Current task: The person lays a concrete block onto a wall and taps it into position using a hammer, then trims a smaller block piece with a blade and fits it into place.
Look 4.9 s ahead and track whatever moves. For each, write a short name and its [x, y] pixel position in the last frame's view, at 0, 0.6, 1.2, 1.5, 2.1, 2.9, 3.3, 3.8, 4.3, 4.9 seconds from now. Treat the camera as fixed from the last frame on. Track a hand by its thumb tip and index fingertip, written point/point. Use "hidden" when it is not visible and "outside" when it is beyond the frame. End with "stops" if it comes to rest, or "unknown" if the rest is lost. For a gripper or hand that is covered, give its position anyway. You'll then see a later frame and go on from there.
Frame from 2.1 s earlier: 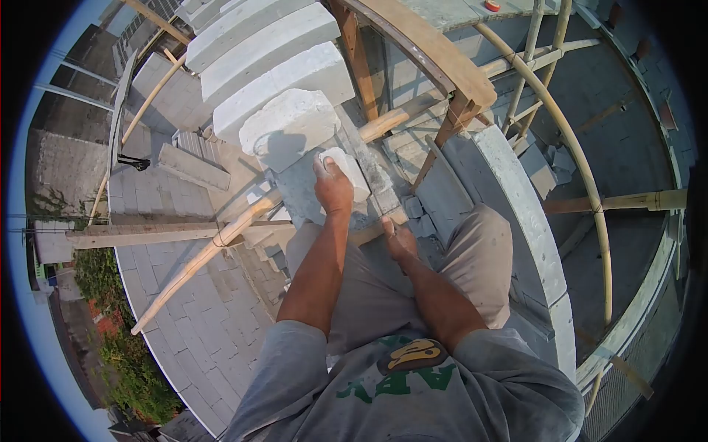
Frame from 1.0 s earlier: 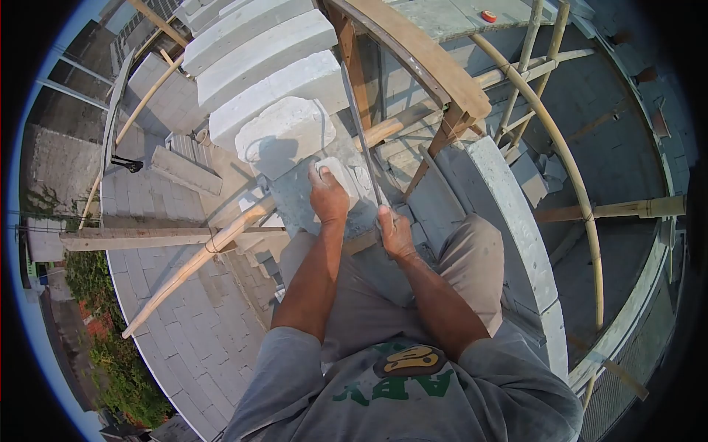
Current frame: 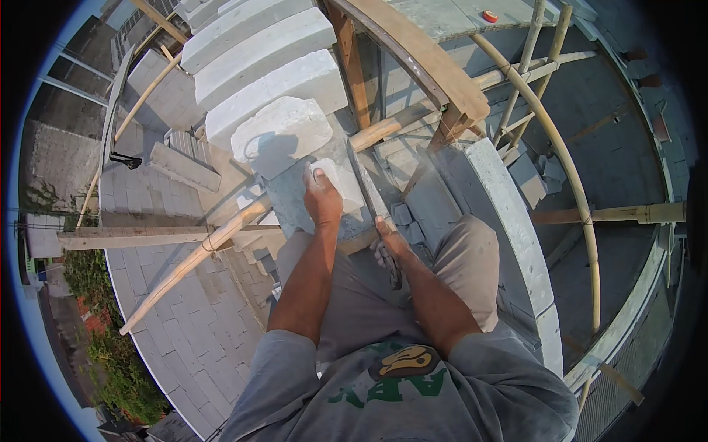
long steel machete blade: [371, 197] [361, 187] [365, 187] [366, 131] [363, 156] [368, 205] [363, 161] [364, 188] [383, 197] [367, 185]
right hand: [379, 218]/[373, 246] [372, 218]/[375, 242] [375, 218]/[377, 241] [377, 201]/[369, 211] [372, 209]/[368, 229] [376, 235]/[378, 261] [375, 221]/[377, 238] [375, 226]/[380, 239] [393, 232]/[398, 258] [381, 228]/[382, 255]

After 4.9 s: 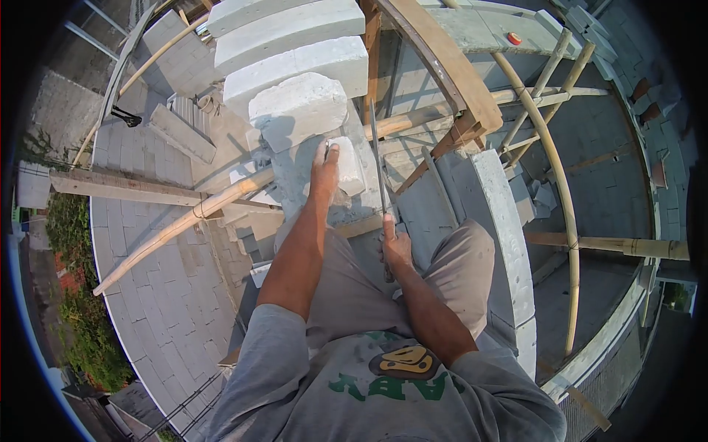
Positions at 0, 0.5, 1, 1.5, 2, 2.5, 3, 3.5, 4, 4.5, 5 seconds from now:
small white concrete block piece: [346, 165] [345, 165] [344, 166] [334, 157] [258, 176] [292, 168] [312, 161] [382, 172] [529, 160] [512, 137] [484, 142]
long steel machete blade: [379, 171] [369, 181] [395, 180] [391, 189] [334, 212] [374, 183] [356, 191] [343, 185] stops
left hand: [333, 147]/[328, 139] [337, 144]/[328, 139] [325, 147]/[320, 147] [353, 166]/[320, 142] [228, 206]/[231, 194] [253, 198]/[261, 183] [282, 192]/[295, 172] [333, 177]/[354, 169] [368, 169]/[381, 171] [330, 200]/[343, 203] [336, 214]/[351, 215]
right hand: [387, 215]/[382, 243] [378, 217]/[375, 245] [399, 215]/[389, 241] [390, 221]/[391, 246] [357, 244]/[379, 243] [376, 227]/[398, 228] [360, 181]/[377, 169] [385, 202]/[426, 135] [535, 161]/[573, 151] [508, 138]/[536, 130] [492, 137]/[504, 132]

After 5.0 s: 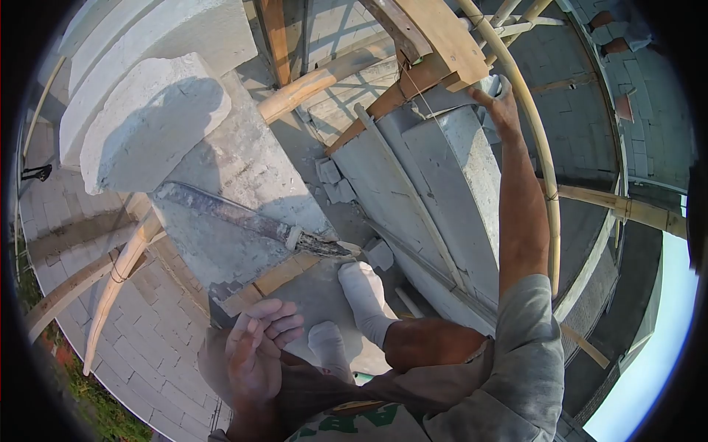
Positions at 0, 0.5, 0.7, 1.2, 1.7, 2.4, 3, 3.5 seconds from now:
small white concrete block piece: [456, 97] [426, 107] [423, 106] [425, 108] [427, 108] [473, 93] [579, 240] [533, 340]
left hand: [248, 324]/[273, 303] [245, 324]/[270, 303] [248, 324]/[273, 304] [254, 319]/[279, 300] [254, 307]/[277, 291] [264, 291]/[285, 276] [510, 342]/[486, 266] [537, 354]/[531, 310]
right hand: [471, 92]/[485, 81] [429, 107]/[458, 86] [423, 109]/[457, 86] [428, 112]/[457, 86] [430, 111]/[458, 85] [469, 93]/[507, 82] [611, 266]/[621, 222] [558, 344]/[559, 301]

